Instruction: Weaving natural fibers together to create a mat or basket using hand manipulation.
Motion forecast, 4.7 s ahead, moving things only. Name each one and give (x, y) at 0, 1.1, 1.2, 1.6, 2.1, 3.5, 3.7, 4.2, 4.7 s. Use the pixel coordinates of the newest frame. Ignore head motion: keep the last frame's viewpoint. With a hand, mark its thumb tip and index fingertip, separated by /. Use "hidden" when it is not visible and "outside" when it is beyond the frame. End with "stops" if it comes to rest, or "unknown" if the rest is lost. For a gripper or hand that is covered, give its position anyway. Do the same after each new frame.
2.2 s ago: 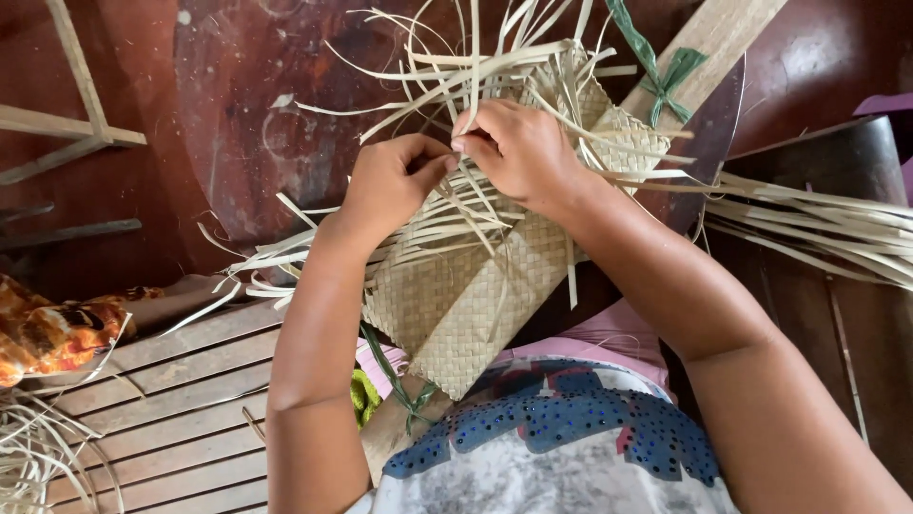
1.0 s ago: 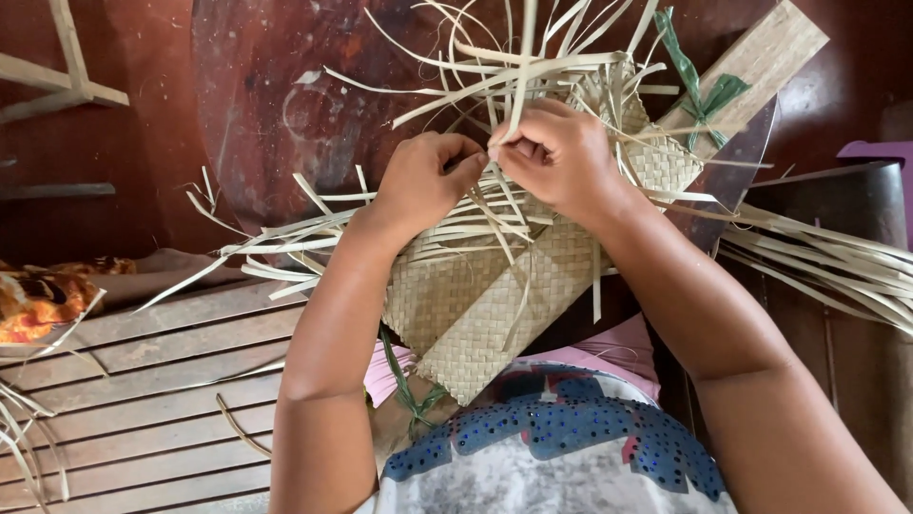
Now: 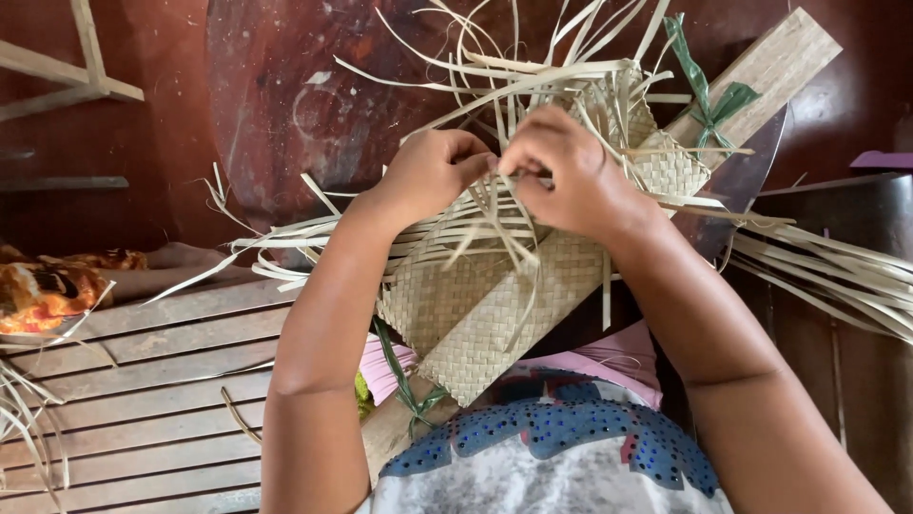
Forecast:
left hand: (495, 163)/(494, 171) (496, 168)/(493, 169) (502, 175)/(497, 175) (492, 163)/(500, 169) (494, 156)/(491, 168) (509, 163)/(496, 150) (509, 163)/(499, 157) (499, 160)/(501, 175) (519, 152)/(507, 170)
right hand: (520, 176)/(503, 174) (511, 139)/(503, 150) (511, 137)/(500, 142) (535, 92)/(530, 102) (515, 145)/(515, 159) (513, 262)/(501, 265) (529, 150)/(516, 149) (508, 170)/(501, 169) (446, 246)/(428, 251)

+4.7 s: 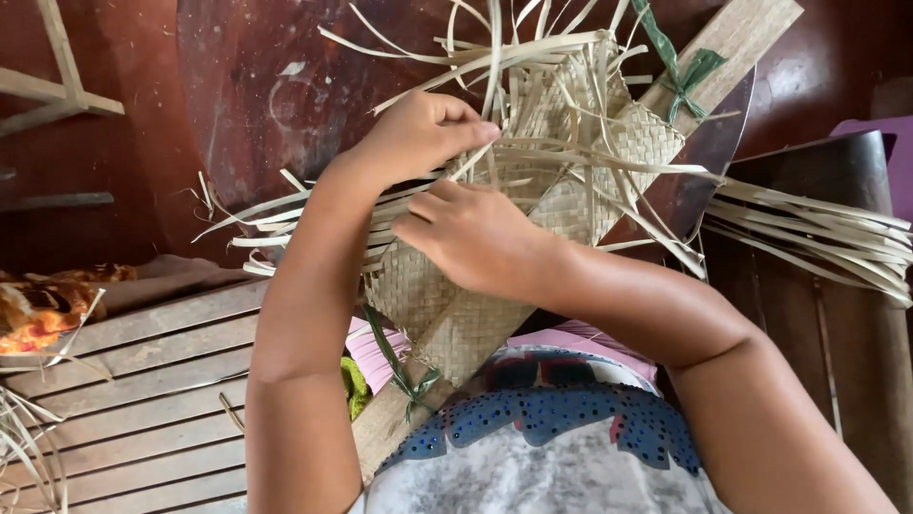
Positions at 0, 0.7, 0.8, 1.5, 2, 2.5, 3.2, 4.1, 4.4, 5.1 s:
left hand: (497, 130)/(486, 150) (481, 137)/(473, 148) (477, 139)/(475, 150) (472, 144)/(468, 149) (473, 144)/(473, 143) (476, 142)/(466, 154) (472, 144)/(472, 148) (472, 151)/(473, 152) (484, 138)/(465, 165) (474, 139)/(473, 158)
right hand: (430, 227)/(412, 233) (508, 109)/(499, 118) (500, 118)/(492, 119) (475, 159)/(488, 162) (495, 140)/(497, 136) (500, 125)/(510, 135) (488, 138)/(485, 123) (505, 140)/(497, 123) (631, 99)/(583, 116) (493, 119)/(490, 115)

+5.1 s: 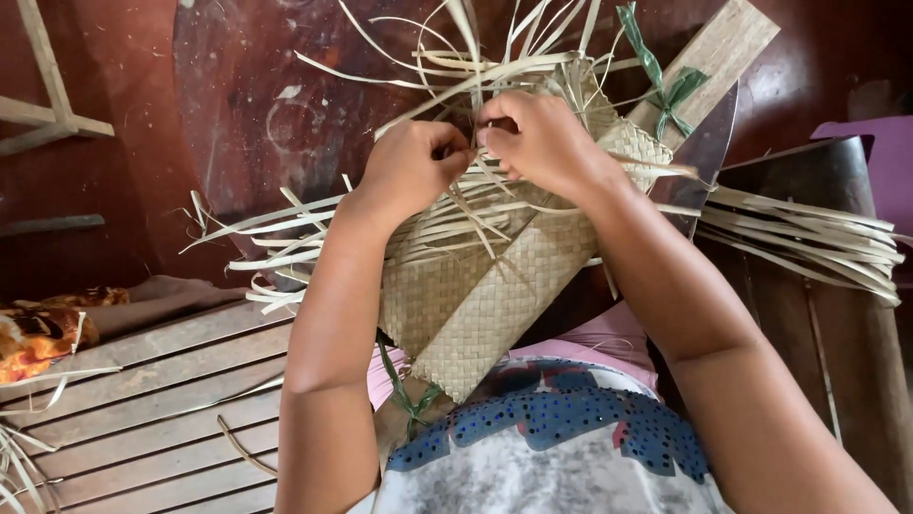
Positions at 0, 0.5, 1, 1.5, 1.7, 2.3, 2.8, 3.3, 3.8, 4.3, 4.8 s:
left hand: (467, 156)/(467, 174) (469, 151)/(469, 167) (463, 160)/(463, 166) (470, 158)/(468, 165) (467, 162)/(467, 164) (471, 158)/(472, 162) (471, 155)/(473, 156) (481, 153)/(475, 168) (469, 155)/(476, 156) (474, 154)/(480, 152) (475, 147)/(478, 163)
right hand: (486, 137)/(482, 133) (487, 138)/(488, 140) (493, 180)/(475, 176) (489, 190)/(472, 171) (497, 194)/(473, 178) (493, 175)/(500, 169) (495, 160)/(501, 166) (492, 125)/(497, 144) (533, 12)/outside (492, 128)/(482, 121) (492, 138)/(493, 139)

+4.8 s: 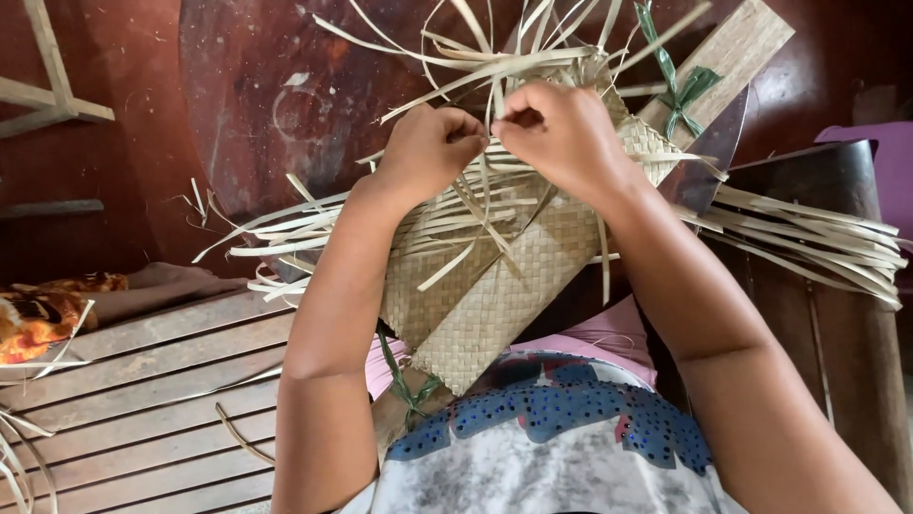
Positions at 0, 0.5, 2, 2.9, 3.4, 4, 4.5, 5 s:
left hand: (483, 138)/(486, 154) (490, 148)/(487, 149) (487, 144)/(486, 147) (492, 141)/(490, 152) (498, 149)/(498, 139) (496, 148)/(490, 145) (489, 147)/(484, 145) (492, 145)/(486, 138)
right hand: (501, 128)/(502, 130) (488, 181)/(490, 172) (475, 189)/(475, 192) (514, 122)/(498, 127) (509, 133)/(507, 131) (514, 143)/(504, 127) (514, 145)/(506, 141) (448, 246)/(438, 245)

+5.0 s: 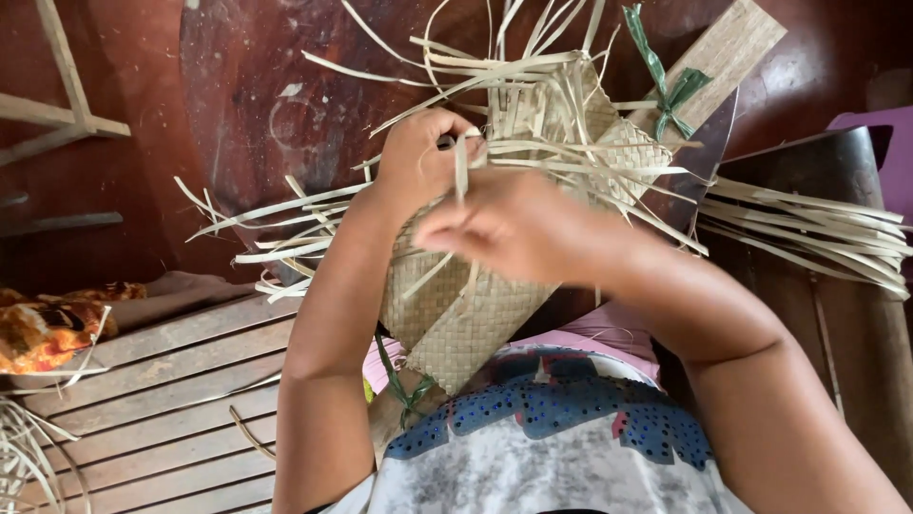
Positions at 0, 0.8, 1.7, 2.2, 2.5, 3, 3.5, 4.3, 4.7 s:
right hand: (429, 249)/(420, 248) (486, 130)/(467, 126) (599, 24)/(568, 51) (482, 140)/(488, 143) (490, 156)/(493, 166) (501, 345)/(522, 348) (493, 145)/(492, 147) (466, 173)/(485, 174) (487, 152)/(489, 149)

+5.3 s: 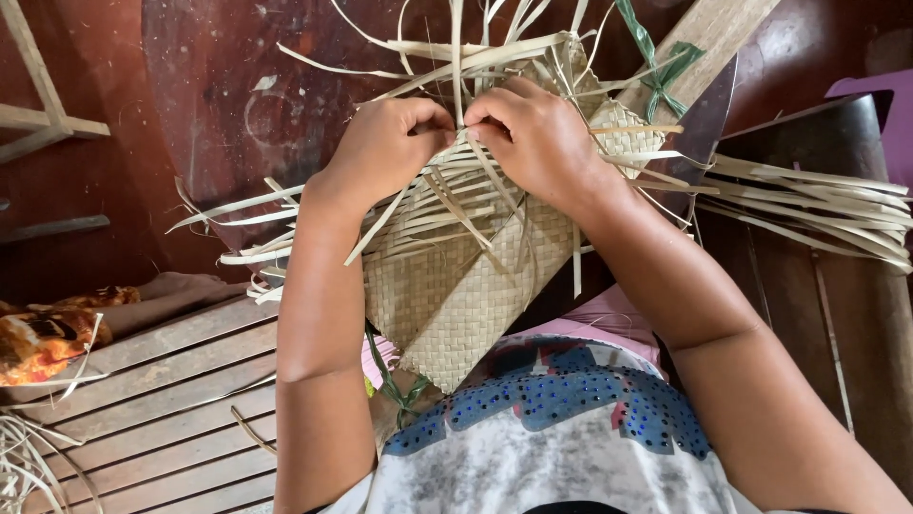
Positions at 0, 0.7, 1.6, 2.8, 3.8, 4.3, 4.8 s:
left hand: (449, 135)/(458, 143) (461, 137)/(457, 139) (460, 129)/(449, 147) (458, 127)/(458, 143) (467, 123)/(460, 140) stops
right hand: (478, 123)/(474, 124) (481, 121)/(477, 128) (612, 71)/(604, 71) (474, 120)/(469, 119) (502, 135)/(490, 141) (487, 132)/(487, 131) (486, 124)/(484, 122)

